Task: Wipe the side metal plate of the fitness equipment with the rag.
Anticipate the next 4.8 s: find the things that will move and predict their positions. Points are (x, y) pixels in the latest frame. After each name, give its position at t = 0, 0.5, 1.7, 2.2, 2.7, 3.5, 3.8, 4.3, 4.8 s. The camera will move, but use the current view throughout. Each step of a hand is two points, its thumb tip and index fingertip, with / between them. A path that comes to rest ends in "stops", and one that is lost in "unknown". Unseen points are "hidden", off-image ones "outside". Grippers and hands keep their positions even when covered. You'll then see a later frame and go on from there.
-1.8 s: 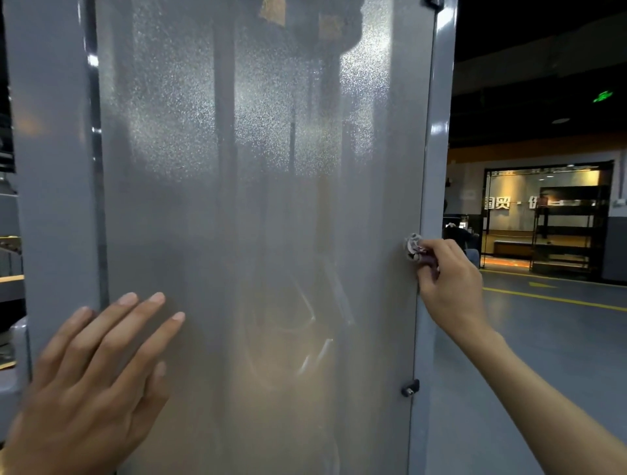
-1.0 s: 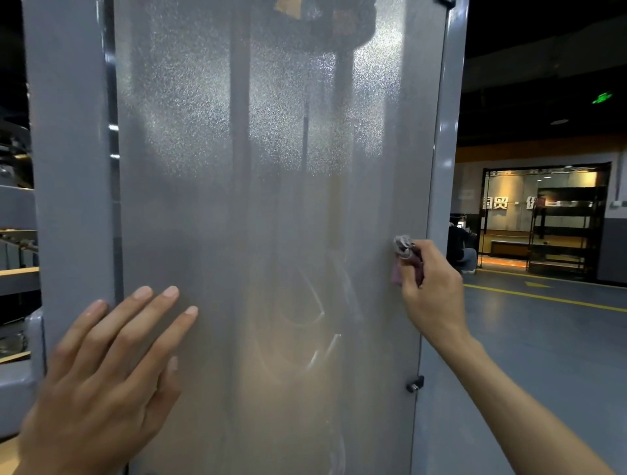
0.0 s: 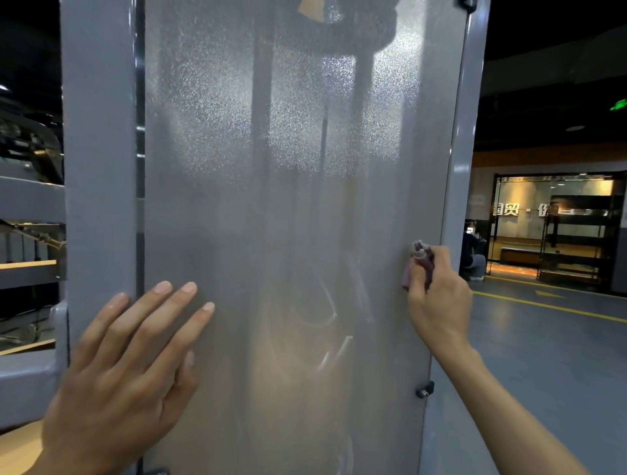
purple and gray rag: (419, 262) (389, 261) (385, 258) (342, 256) (339, 258) (295, 258) (335, 257) (276, 264) (265, 263)
right hand: (421, 263)/(420, 263) (394, 266)/(389, 263) (392, 263)/(387, 258) (351, 263)/(343, 259) (348, 266)/(340, 258) (307, 267)/(298, 259) (342, 262)/(334, 257) (280, 270)/(271, 256) (279, 275)/(273, 259)

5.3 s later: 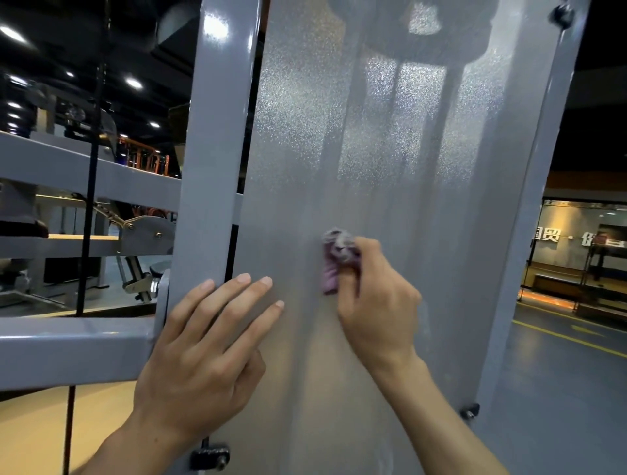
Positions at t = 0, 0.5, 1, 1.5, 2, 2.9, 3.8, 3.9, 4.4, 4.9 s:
purple and gray rag: (338, 256) (337, 241) (262, 259) (239, 291) (243, 256) (288, 134) (360, 185) (320, 218) (280, 199) (246, 249)
left hand: (244, 334)/(272, 298) (243, 327)/(250, 316) (244, 331)/(248, 323) (244, 335)/(251, 320) (244, 339)/(254, 328) (246, 341)/(259, 319) (244, 333)/(261, 288) (243, 334)/(260, 288) (242, 348)/(257, 305) (232, 383)/(252, 343)
right hand: (347, 264)/(347, 249) (347, 252)/(349, 237) (283, 248)/(274, 251) (259, 275)/(254, 271) (263, 231)/(261, 235) (302, 98)/(296, 111) (367, 193)/(364, 172) (328, 227)/(321, 208) (281, 192)/(289, 182) (251, 229)/(261, 228)

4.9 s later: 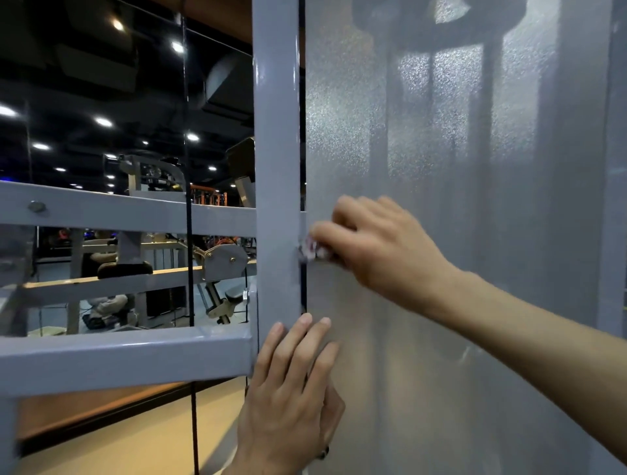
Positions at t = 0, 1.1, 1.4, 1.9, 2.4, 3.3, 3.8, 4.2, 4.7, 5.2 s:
purple and gray rag: (315, 252) (317, 277) (388, 272) (404, 268) (404, 274) (474, 275) (476, 279) (514, 281) (539, 285) (583, 311)
left hand: (320, 378)/(332, 339) (321, 375)/(333, 340) (323, 376)/(334, 347) (322, 375)/(334, 347) (321, 374)/(342, 328) (327, 382)/(339, 332) (354, 392)/(360, 335) (365, 407)/(365, 343) (395, 419)/(397, 357) (397, 426)/(400, 369)
right hand: (317, 233)/(325, 232) (325, 278)/(334, 274) (397, 282)/(403, 273) (411, 280)/(415, 274) (412, 285)/(416, 279) (480, 285)/(491, 278) (490, 286)/(491, 272) (522, 287)/(526, 279) (546, 291)/(548, 285) (605, 314)/(594, 293)

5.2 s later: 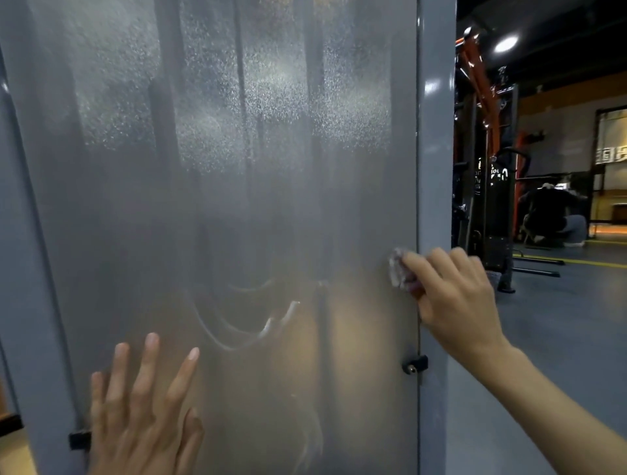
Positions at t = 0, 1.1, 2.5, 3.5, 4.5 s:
purple and gray rag: (403, 271) (399, 279) (347, 287) (257, 287) (265, 280)
left hand: (188, 405)/(190, 348) (195, 416)/(195, 356) (191, 412)/(192, 364) (190, 414)/(198, 364) (189, 426)/(199, 365)
right hand: (422, 272)/(412, 252) (398, 277)/(402, 271) (350, 287)/(350, 279) (266, 288)/(261, 278) (274, 281)/(269, 269)

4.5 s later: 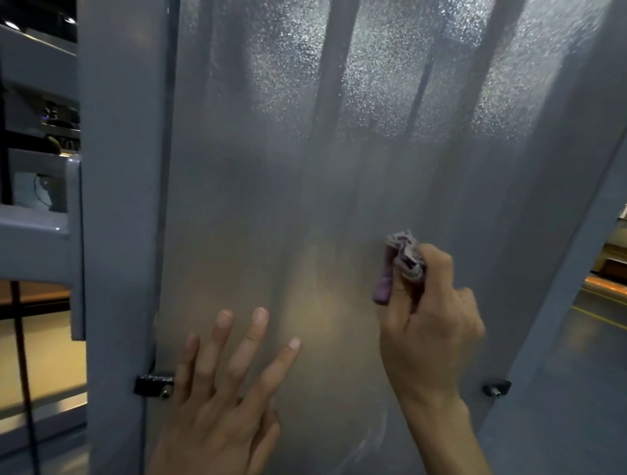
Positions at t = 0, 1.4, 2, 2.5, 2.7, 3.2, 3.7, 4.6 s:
purple and gray rag: (401, 262) (174, 259) (184, 169) (153, 296) (155, 282) (146, 358) (167, 311) (215, 302)
left hand: (260, 395)/(290, 335) (198, 405)/(218, 337) (190, 404)/(219, 341) (199, 406)/(212, 343) (203, 401)/(204, 352) (211, 415)/(201, 364) (214, 421)/(205, 357) (189, 424)/(202, 361)
right hand: (408, 266)/(415, 252) (203, 240)/(208, 244) (192, 144)/(217, 160) (177, 266)/(187, 272) (185, 254)/(194, 271) (191, 315)/(186, 330) (194, 300)/(202, 301) (231, 323)/(215, 309)

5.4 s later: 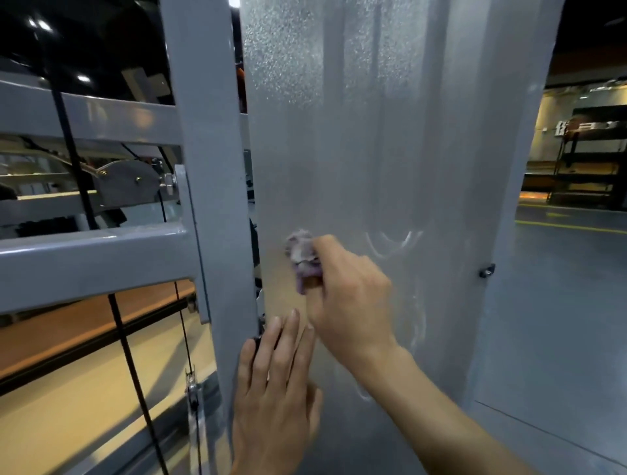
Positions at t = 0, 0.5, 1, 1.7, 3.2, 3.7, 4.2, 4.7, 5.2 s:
purple and gray rag: (304, 258) (293, 263) (325, 258) (335, 254) (404, 241) (423, 240) (466, 233) (500, 228) (507, 225)
left hand: (300, 379)/(298, 320) (304, 384)/(300, 317) (300, 383)/(302, 319) (301, 385)/(303, 320) (298, 380)/(303, 320) (316, 337)/(320, 276) (306, 321)/(312, 270) stops
right hand: (316, 272)/(312, 265) (307, 280)/(308, 269) (332, 268)/(335, 243) (341, 264)/(344, 241) (410, 253)/(410, 234) (434, 254)/(430, 234) (474, 238)/(475, 221) (508, 237)/(505, 224) (512, 232)/(515, 221)

